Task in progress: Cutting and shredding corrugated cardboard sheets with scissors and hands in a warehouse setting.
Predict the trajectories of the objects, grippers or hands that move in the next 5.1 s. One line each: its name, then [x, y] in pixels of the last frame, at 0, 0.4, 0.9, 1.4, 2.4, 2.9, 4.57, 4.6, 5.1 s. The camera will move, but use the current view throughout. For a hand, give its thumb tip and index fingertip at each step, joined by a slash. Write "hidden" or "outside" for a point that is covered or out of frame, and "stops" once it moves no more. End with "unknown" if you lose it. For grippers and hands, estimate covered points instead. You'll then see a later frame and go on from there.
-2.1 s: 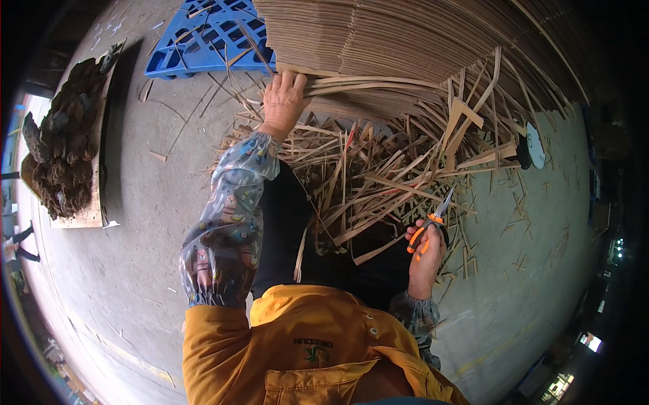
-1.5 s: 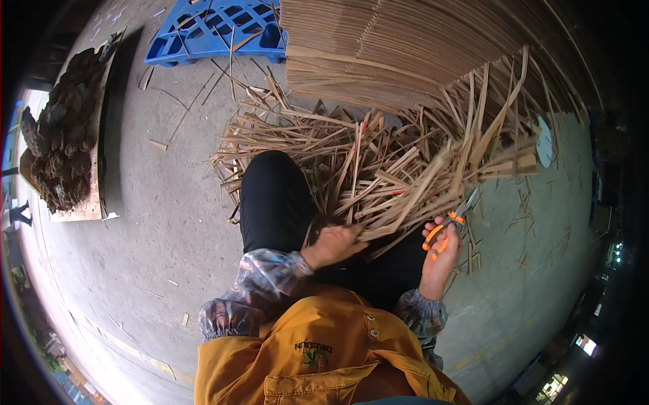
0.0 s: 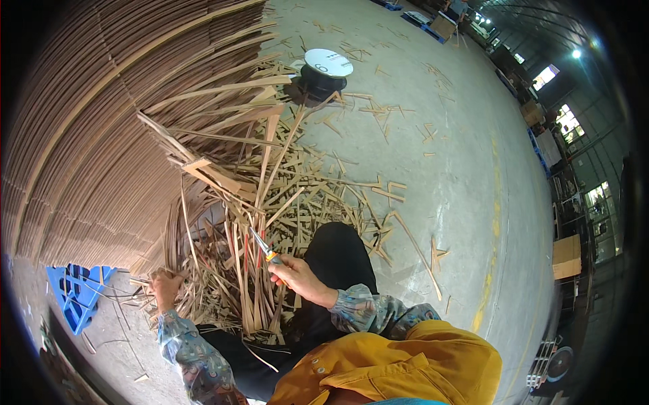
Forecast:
orange-handled pliers: [272, 257] [275, 248] [270, 249] [273, 255] [272, 274] [275, 281] [275, 276] [275, 275] [268, 244]
small bunch of cardboard strips: [174, 243] [235, 249] hidden hidden hidden hidden hidden hidden hidden
small bunch of cardboard strips: hidden hidden [164, 245] [185, 236] [157, 281] hidden hidden hidden hidden
narrow cardboard strip: hidden hidden hidden hidden hidden [169, 253] [160, 266] [159, 268] hidden
left hand: [180, 278]/[163, 269] [252, 267]/[241, 265] [136, 263]/[131, 256] [194, 257]/[177, 258] [170, 277]/[179, 277] [173, 261]/[142, 262] [159, 265]/[161, 261] [160, 267]/[162, 265] [172, 242]/[156, 239]
right hand: [272, 266]/[271, 269] [274, 257]/[272, 262] [273, 256]/[269, 259] [275, 258]/[274, 266] [276, 276]/[280, 284] [278, 284]/[275, 288] [277, 281]/[275, 283] [277, 281]/[275, 284] [269, 249]/[263, 242]

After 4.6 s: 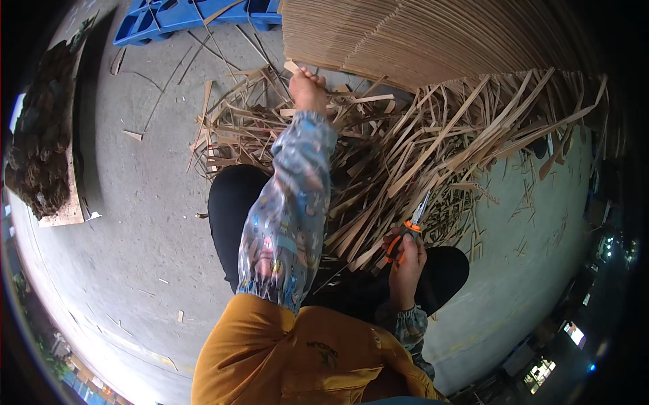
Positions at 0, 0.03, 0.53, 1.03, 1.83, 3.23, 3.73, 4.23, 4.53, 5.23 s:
orange-handled pliers: [411, 228] [411, 228] [464, 220] [529, 199] [600, 167] [492, 186] [493, 198] [491, 202] [488, 198] [495, 206]
bundle of long cardboard strips: [507, 116] [507, 116] [507, 116] [521, 74] [474, 41] [513, 41] [466, 26] [432, 84] [437, 85] [498, 114]
left hand: [296, 68]/[304, 67] [295, 70]/[301, 72] [409, 95]/[383, 62] [547, 141]/[491, 61] [478, 80]/[467, 54] [525, 68]/[512, 34] [477, 62]/[460, 33] [441, 115]/[427, 78] [458, 91]/[435, 85] [479, 117]/[517, 101]
right hand: [409, 235]/[399, 230] [409, 235]/[398, 230] [462, 226]/[459, 210] [486, 130]/[481, 129] [603, 176]/[591, 162] [492, 199]/[472, 198] [493, 203]/[479, 197] [491, 205]/[481, 199] [490, 201]/[482, 193] [494, 208]/[486, 205]

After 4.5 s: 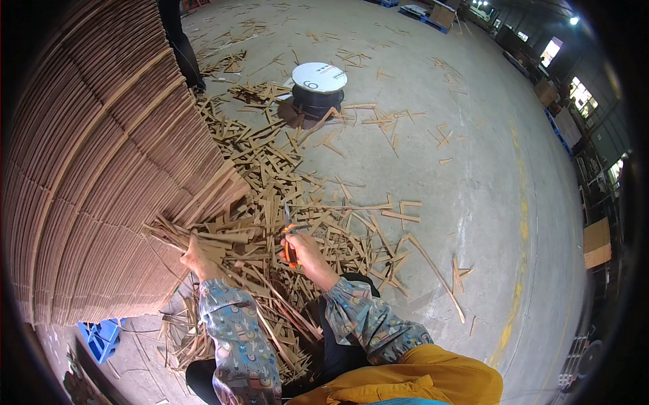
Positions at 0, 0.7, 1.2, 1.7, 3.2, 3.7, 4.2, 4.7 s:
orange-handled pliers: [289, 233] [299, 228] [296, 230] [301, 228] [300, 229] [295, 232] [289, 244] [282, 241]
bundle of long cardboard strips: [193, 241] [221, 198] hidden hidden hidden hidden hidden hidden
small bunch of cardboard strips: hidden hidden [205, 219] [277, 283] hidden hidden hidden hidden
small bunch of cardboard strips: hidden hidden hidden [211, 231] [218, 236] [263, 274] hidden hidden
left hand: [195, 232]/[194, 241] [219, 219]/[201, 187] [220, 244]/[214, 218] [286, 295]/[272, 297] [245, 240]/[232, 222] [266, 279]/[256, 280] [251, 211]/[255, 197] [278, 268]/[263, 257]
right hand: [289, 234]/[284, 237] [300, 231]/[294, 238] [298, 234]/[292, 241] [304, 229]/[297, 234] [305, 231]/[307, 244] [301, 232]/[295, 242] [295, 248]/[292, 258] [287, 248]/[288, 258]

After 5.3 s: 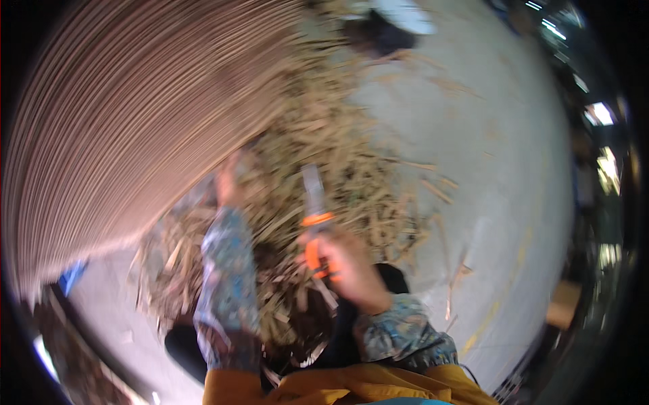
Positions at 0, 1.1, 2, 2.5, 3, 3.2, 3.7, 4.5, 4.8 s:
orange-handled pliers: [317, 223] [366, 373] outside outside outside outside [531, 320] [523, 261] [522, 180]
left hand: [230, 161]/[241, 154] [183, 369]/[175, 357] outside unknown
right hand: [328, 234]/[310, 233] [352, 389]/[346, 389] outside outside outside outside [530, 326]/[523, 334] [521, 262]/[516, 276] [519, 173]/[522, 192]

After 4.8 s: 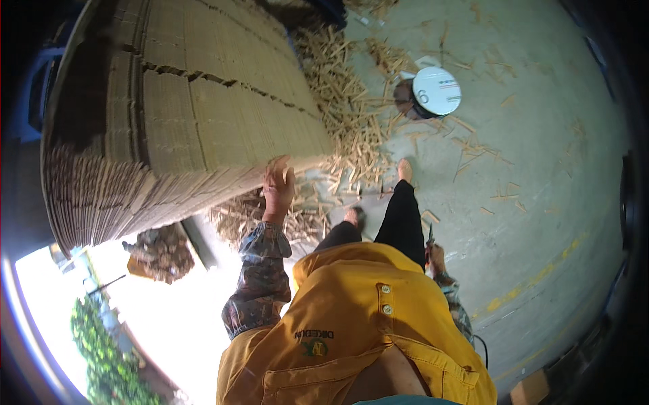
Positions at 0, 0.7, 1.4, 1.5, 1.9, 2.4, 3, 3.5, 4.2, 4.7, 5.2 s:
orange-handled pliers: [430, 245] [423, 165] [329, 151] [328, 151] [327, 151] [325, 149] [339, 163] [290, 162] [289, 161] [307, 182] [436, 169]
left hand: [290, 169]/[286, 157] [313, 180]/[313, 181] [354, 228]/[348, 222] [353, 229]/[348, 223] [353, 230]/[349, 224] [352, 226]/[347, 221] [353, 222]/[348, 218] [352, 219]/[347, 216] [346, 217]/[347, 215] [342, 211]/[345, 208] [267, 188]/[253, 182]
right hand: [429, 241]/[426, 250] [421, 167]/[421, 175] [334, 157]/[335, 154] [334, 156]/[335, 154] [330, 154]/[332, 153] [329, 153]/[329, 150] [341, 169]/[343, 167] [300, 171]/[297, 161] [298, 170]/[294, 158] [313, 188]/[310, 180] [433, 172]/[439, 177]

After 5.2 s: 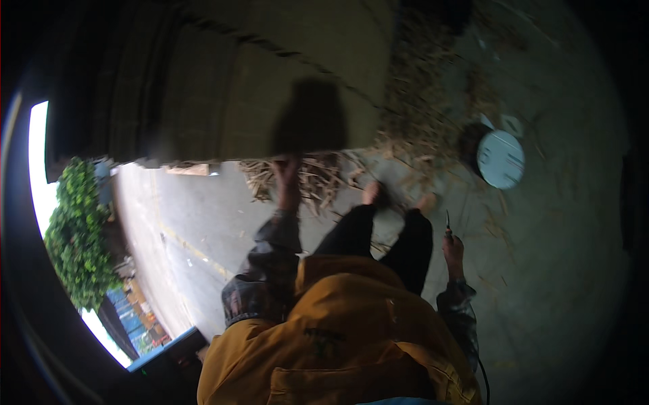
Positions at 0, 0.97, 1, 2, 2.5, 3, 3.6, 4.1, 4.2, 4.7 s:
orange-handled pliers: [448, 233] [476, 259] [475, 260] [448, 246] [460, 272] [448, 293] [513, 296] [552, 267] [557, 262] hidden
left hand: [293, 166]/[283, 152] [298, 142]/[283, 137] [298, 143]/[282, 138] [82, 52]/[101, 13] [108, 50]/[113, 43] [444, 113]/[434, 126] [515, 177]/[514, 173] [593, 160]/[590, 159] [599, 156]/[597, 155] [611, 130]/[608, 130]
right hand: [444, 234]/[446, 240] [477, 254]/[472, 258] [476, 256]/[470, 260] [446, 242]/[441, 246] [457, 271]/[451, 273] [447, 291]/[440, 295] [512, 295]/[506, 294] [541, 269]/[541, 267] [553, 260]/[551, 258] unknown

